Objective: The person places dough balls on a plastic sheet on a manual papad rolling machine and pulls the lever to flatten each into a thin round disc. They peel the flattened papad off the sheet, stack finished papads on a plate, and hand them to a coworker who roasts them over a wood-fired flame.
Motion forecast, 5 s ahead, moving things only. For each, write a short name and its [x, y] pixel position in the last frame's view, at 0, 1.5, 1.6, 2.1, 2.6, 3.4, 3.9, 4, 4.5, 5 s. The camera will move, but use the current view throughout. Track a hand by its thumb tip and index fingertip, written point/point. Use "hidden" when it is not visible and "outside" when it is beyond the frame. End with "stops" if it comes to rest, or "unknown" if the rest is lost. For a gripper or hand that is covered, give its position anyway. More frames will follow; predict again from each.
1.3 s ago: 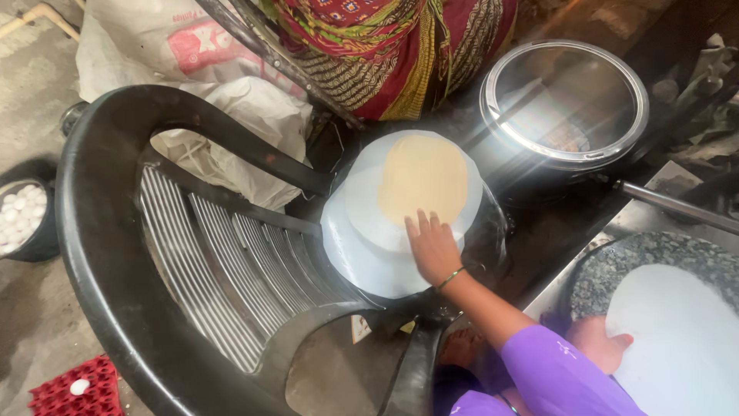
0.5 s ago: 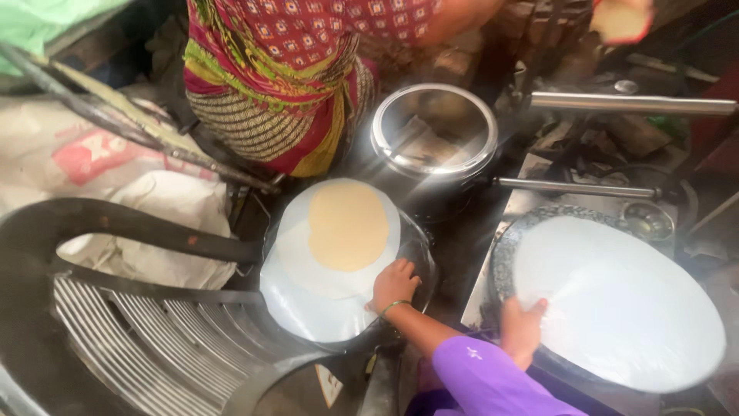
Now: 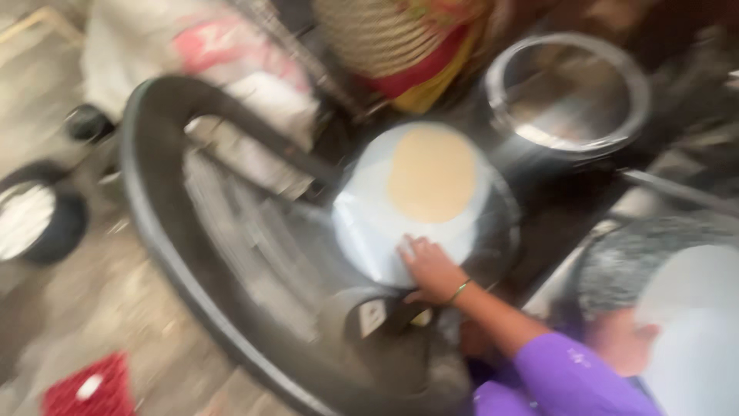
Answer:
round translucent plastic sheet: [695, 335] outside [671, 368] [576, 227] [565, 213] [579, 224] [581, 225] [584, 227] [595, 228] [586, 225]
round translucent plastic sheet: [418, 196] [525, 174] [688, 210] outside [691, 307] [705, 318] [703, 322] [704, 321] [717, 320] [704, 319]
left hand: [626, 305]/[617, 300] [651, 322]/[641, 321] [636, 309]/[626, 309] [557, 273]/[549, 265] [550, 260]/[538, 250] [558, 267]/[547, 252] [559, 266]/[552, 257] [560, 266]/[554, 259] stops
right hand: [409, 300]/[402, 247] [626, 269]/[629, 243] outside outside [638, 349]/[636, 331] [634, 363]/[655, 351] [615, 335]/[627, 339] [623, 335]/[628, 339] [618, 332]/[636, 330] [619, 328]/[622, 334]

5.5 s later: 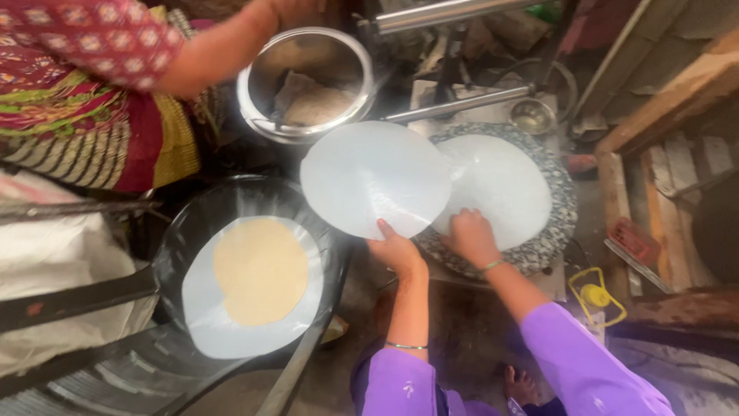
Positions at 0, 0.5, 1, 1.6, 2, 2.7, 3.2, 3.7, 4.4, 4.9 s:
round translucent plastic sheet: [375, 179] [373, 182] [368, 182] [402, 188] [443, 234] [433, 229] [441, 235] [436, 230] [416, 187] [413, 195]
round translucent plastic sheet: [492, 192] [491, 193] [510, 175] outside outside outside outside outside hidden hidden
small dough ball: hidden hidden hidden hidden outside outside outside outside [531, 240] [513, 237]
left hand: [380, 221]/[371, 216] [377, 222]/[368, 213] [373, 222]/[365, 215] [390, 219]/[383, 207] [426, 249]/[424, 235] [420, 254]/[423, 243] [422, 255]/[430, 244] [429, 260]/[426, 248] [399, 228]/[396, 220] [400, 240]/[397, 232]
right hand: [444, 237]/[458, 228] [449, 220]/[450, 220] [543, 199]/[544, 201] outside outside outside outside outside [522, 249]/[516, 237] [509, 235]/[511, 217]

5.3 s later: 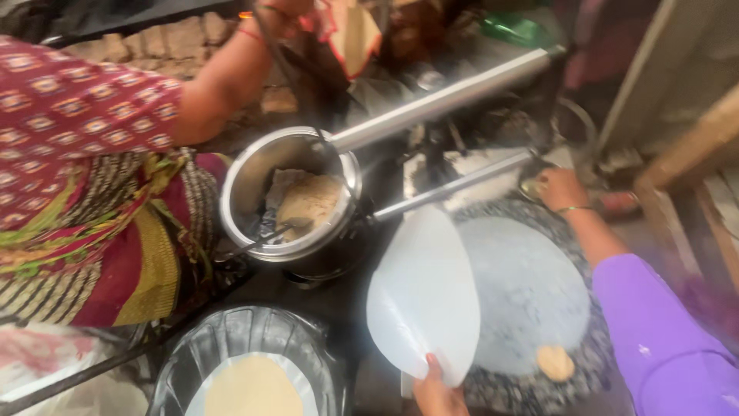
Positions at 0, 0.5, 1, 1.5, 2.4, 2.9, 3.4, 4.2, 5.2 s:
round translucent plastic sheet: [423, 296] [443, 278] [430, 297] [420, 296] [466, 315] [425, 293] [407, 300] [416, 293] [421, 296]
small dough ball: [554, 363] [554, 363] [554, 363] [554, 363] [554, 363] [556, 338] [558, 319] [503, 277] [502, 255]
left hand: [429, 350]/[426, 339] [434, 320]/[432, 313] [430, 359]/[427, 348] [421, 362]/[416, 347] [427, 349]/[423, 339] [403, 346]/[404, 338] [397, 362]/[398, 346] [406, 352]/[406, 338] [410, 350]/[410, 335]
right hand: [535, 186]/[536, 180] [533, 182]/[533, 177] [517, 319]/[496, 287] [460, 308]/[469, 267] [500, 372]/[494, 321] [525, 344]/[521, 323] [552, 319]/[556, 308] [497, 291]/[493, 259] [492, 284]/[489, 257]

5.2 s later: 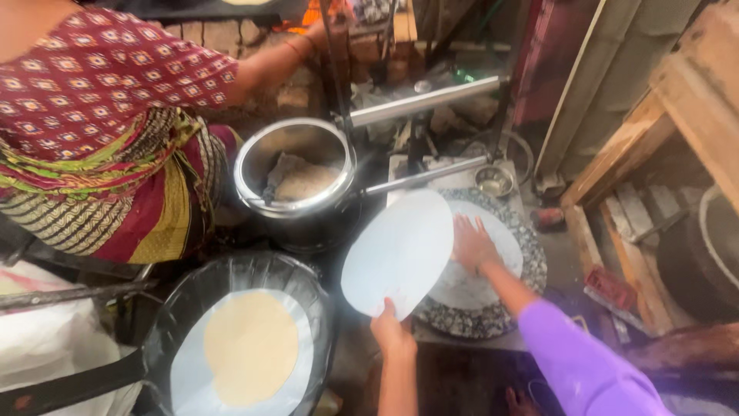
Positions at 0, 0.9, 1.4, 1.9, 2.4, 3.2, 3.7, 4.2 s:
round translucent plastic sheet: [397, 255] [397, 251] [419, 225] [464, 248] stops
small dough ball: [460, 231] [470, 242] [464, 247] stops
left hand: [385, 297]/[385, 288] [386, 293]/[386, 283] [404, 287]/[401, 268] [452, 301]/[472, 272] [505, 253]/[465, 224] [501, 256]/[461, 220] outside unknown
right hand: [451, 254]/[450, 235] [443, 254]/[446, 221] [551, 244]/[515, 248] [517, 300]/[501, 309] [503, 296]/[491, 303] [491, 298]/[478, 307] [479, 300]/[473, 306] [488, 297]/[482, 300]

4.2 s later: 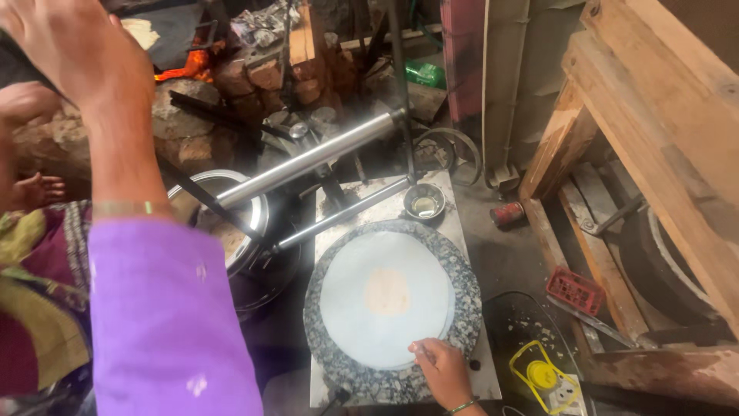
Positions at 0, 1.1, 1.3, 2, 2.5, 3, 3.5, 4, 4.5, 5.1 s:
steel roller frame with handle: hidden [369, 277] [374, 276] [377, 279] [382, 274] [385, 270] stops
right hand: [418, 347]/[415, 349] outside [733, 404]/outside [704, 395]/[734, 399] outside outside outside outside outside outside

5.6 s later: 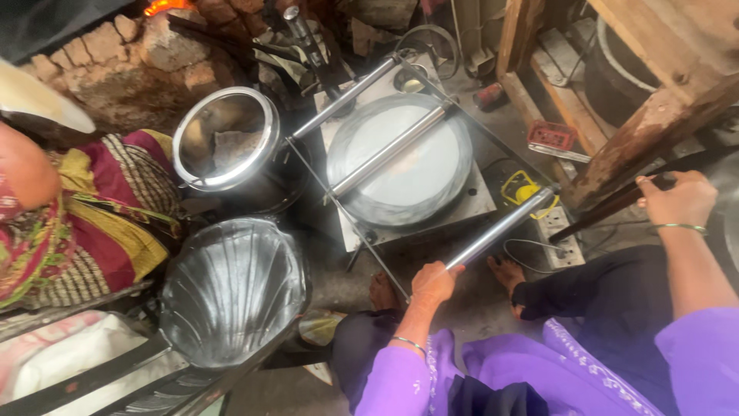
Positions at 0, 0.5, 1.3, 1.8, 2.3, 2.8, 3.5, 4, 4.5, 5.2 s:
dark metal lever rod: [606, 208] [605, 204] [616, 211] [622, 212] [628, 209] [621, 209] [619, 210] [638, 199] [638, 189] hidden
right hand: [640, 179]/[667, 177] [636, 178]/[664, 176] [643, 185]/[662, 183] [646, 182]/[671, 178] [650, 182]/[675, 178] [647, 182]/[672, 179] [641, 190]/[665, 182] [673, 175]/[703, 174] [675, 154]/[690, 151] unknown

